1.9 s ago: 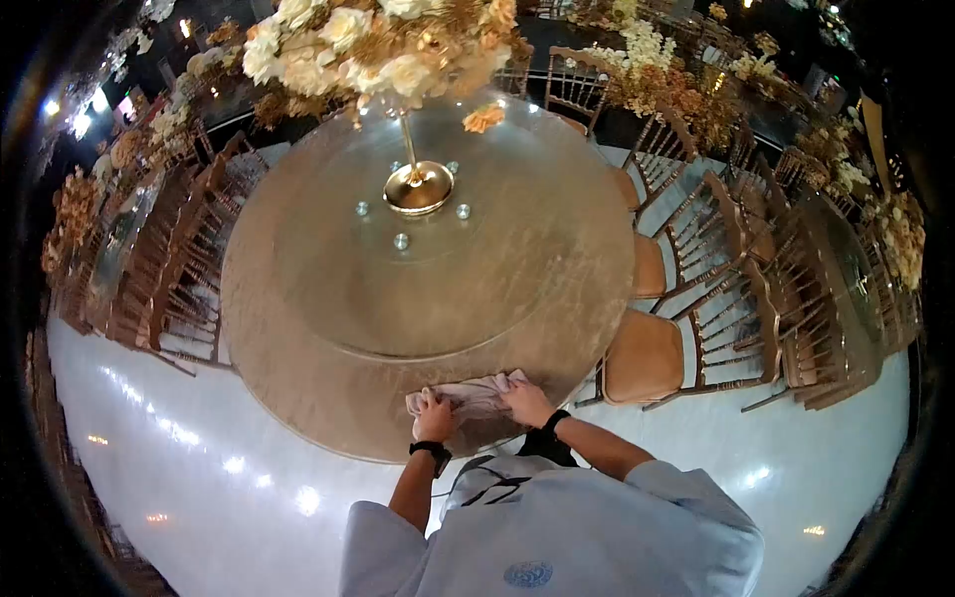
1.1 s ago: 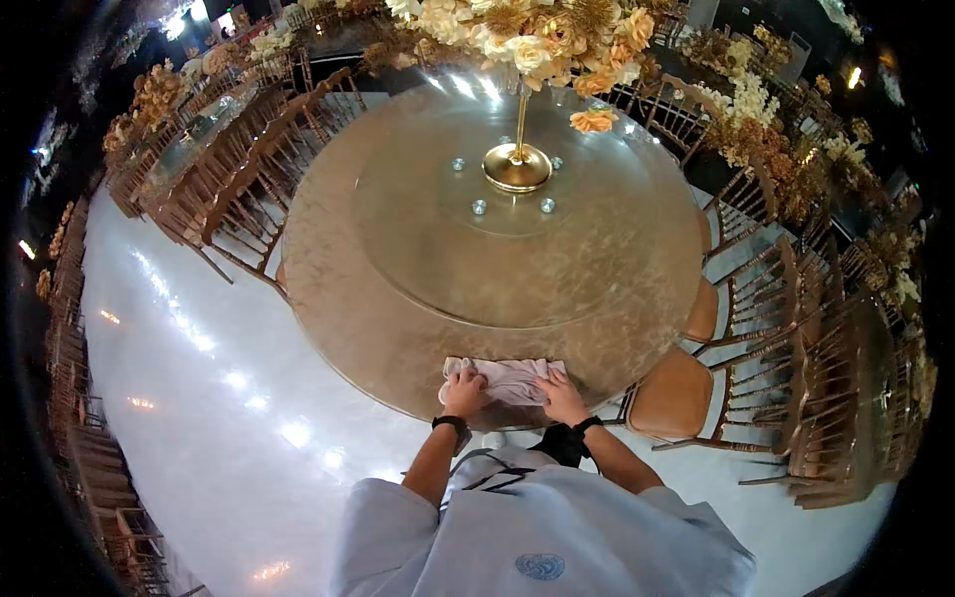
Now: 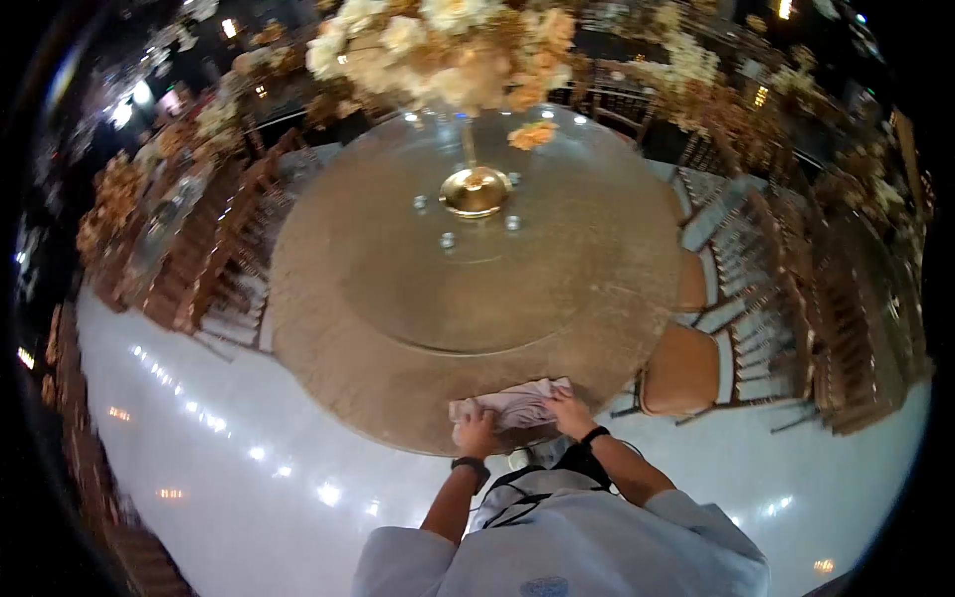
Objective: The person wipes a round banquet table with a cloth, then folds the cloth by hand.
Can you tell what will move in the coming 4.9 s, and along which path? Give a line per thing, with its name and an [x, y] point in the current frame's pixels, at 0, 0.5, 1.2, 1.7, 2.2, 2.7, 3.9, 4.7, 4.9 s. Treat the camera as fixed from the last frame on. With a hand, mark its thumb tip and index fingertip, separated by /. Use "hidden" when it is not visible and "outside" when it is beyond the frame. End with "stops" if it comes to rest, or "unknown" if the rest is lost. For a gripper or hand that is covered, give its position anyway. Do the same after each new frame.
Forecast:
pale pink cloth: [515, 406] [562, 417] [747, 534] [796, 522] [832, 492] [850, 481] [878, 461] [893, 446] [893, 455]
left hand: [498, 435]/[492, 416] [525, 422]/[525, 407] [736, 538]/[757, 517] [804, 513]/[804, 510] [836, 469]/[830, 474] [853, 464]/[849, 468] [881, 463]/[881, 461] [890, 451]/[895, 441] [891, 454]/[892, 449]
right hand: [559, 417]/[546, 400] [600, 421]/[597, 414] [750, 534]/[753, 521] [794, 529]/[803, 520] [834, 510]/[836, 505] [857, 494]/[857, 490] [876, 470]/[873, 469] [895, 447]/[893, 447] [895, 454]/[893, 455]

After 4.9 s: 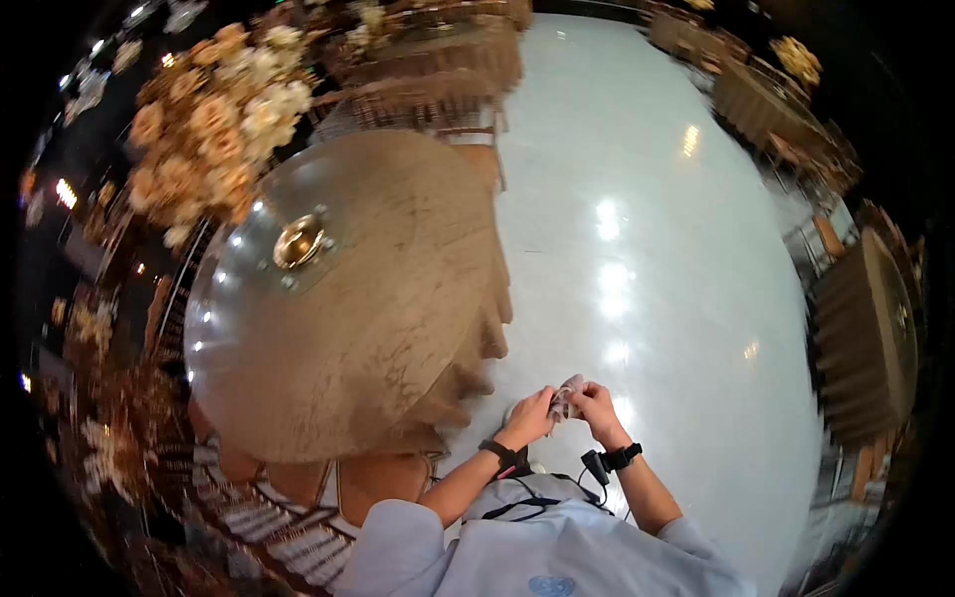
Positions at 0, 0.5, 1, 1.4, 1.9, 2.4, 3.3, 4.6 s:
pale pink cloth: [566, 398] [665, 348] [764, 414] [799, 489] [825, 524] [825, 556] hidden hidden
left hand: [556, 417]/[551, 396] [655, 365]/[660, 358] [753, 417]/[762, 415] [795, 478]/[801, 469] [809, 516]/[810, 522] [832, 540]/[835, 539] unknown
right hand: [570, 393]/[568, 391] [667, 369]/[673, 353] [765, 425]/[771, 417] [804, 488]/[804, 490] [835, 527]/[836, 529] [820, 572]/[815, 571] unknown

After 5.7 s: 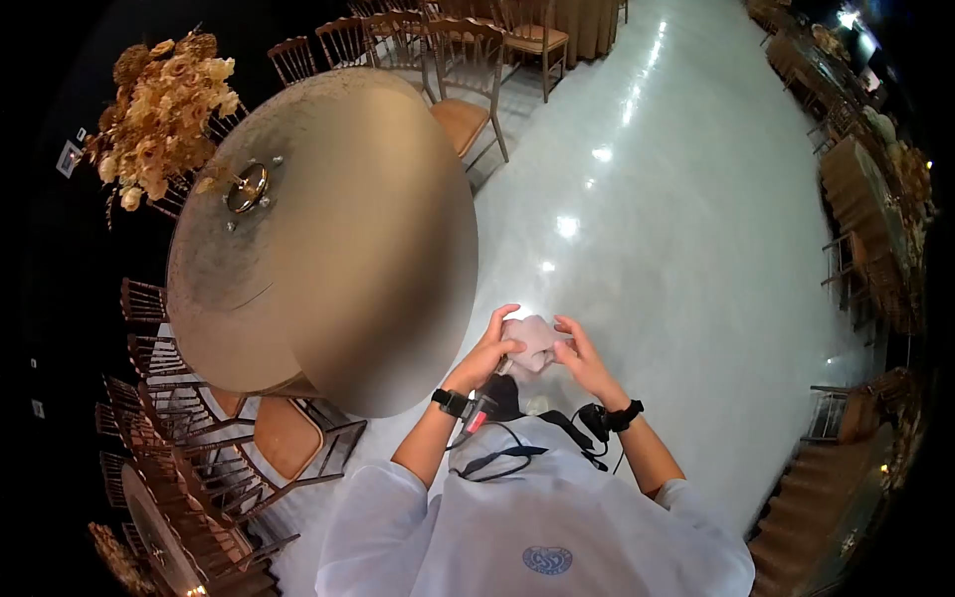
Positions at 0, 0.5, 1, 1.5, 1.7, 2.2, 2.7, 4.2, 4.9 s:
pale pink cloth: [530, 342] [582, 202] [538, 114] [472, 97] [433, 102] [419, 82] [508, 8] outside outside
left hand: [524, 345]/[518, 306] [580, 186]/[570, 176] [533, 104]/[525, 109] [458, 91]/[456, 102] [415, 98]/[421, 104] [402, 79]/[408, 83] [497, 2]/[497, 8] [532, 1]/[527, 9] outside
right hand: [551, 349]/[555, 317] [589, 210]/[596, 198] [587, 103]/[587, 116] [534, 76]/[550, 87] [529, 77]/[537, 86] [515, 61]/[522, 66] [517, 0]/[510, 13] outside outside

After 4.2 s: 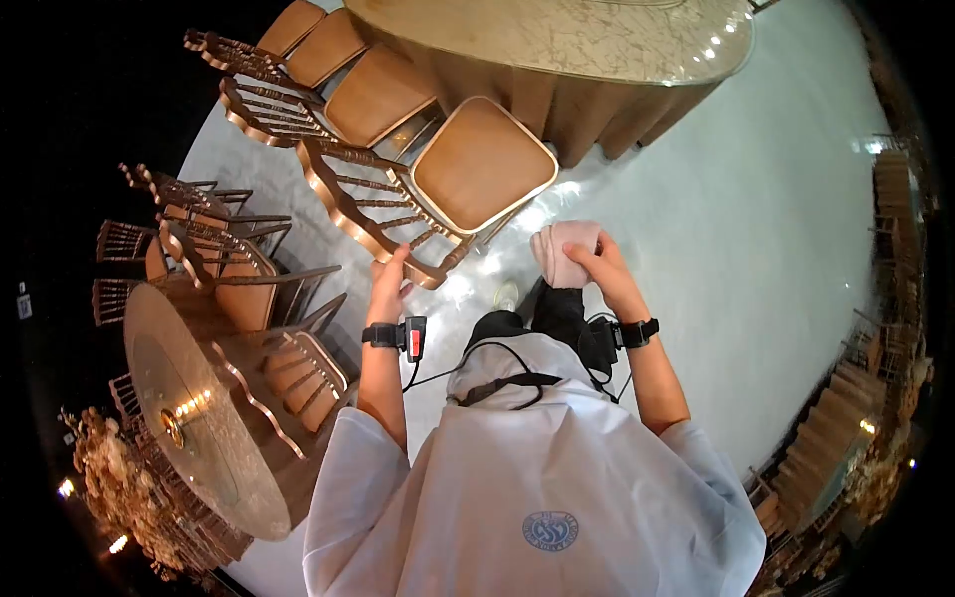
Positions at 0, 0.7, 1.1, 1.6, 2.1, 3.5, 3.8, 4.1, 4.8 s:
pale pink cloth: [566, 252] [691, 136] [751, 116] [800, 126] [829, 114] [822, 31] [833, 39] [838, 44] [825, 14]
left hand: [404, 244]/[398, 250] [689, 120]/[673, 125] [751, 111]/[738, 94] [799, 111]/[792, 113] [827, 100]/[827, 102] [825, 37]/[821, 34] [836, 44]/[833, 43] [842, 43]/[840, 44] [830, 15]/[827, 14]
right hand: [569, 245]/[571, 231] [700, 142]/[692, 107] [768, 115]/[758, 113] [809, 130]/[809, 122] [831, 112]/[828, 111] [826, 38]/[826, 29] [836, 46]/[836, 40] [840, 52]/[839, 47] [829, 19]/[825, 14]

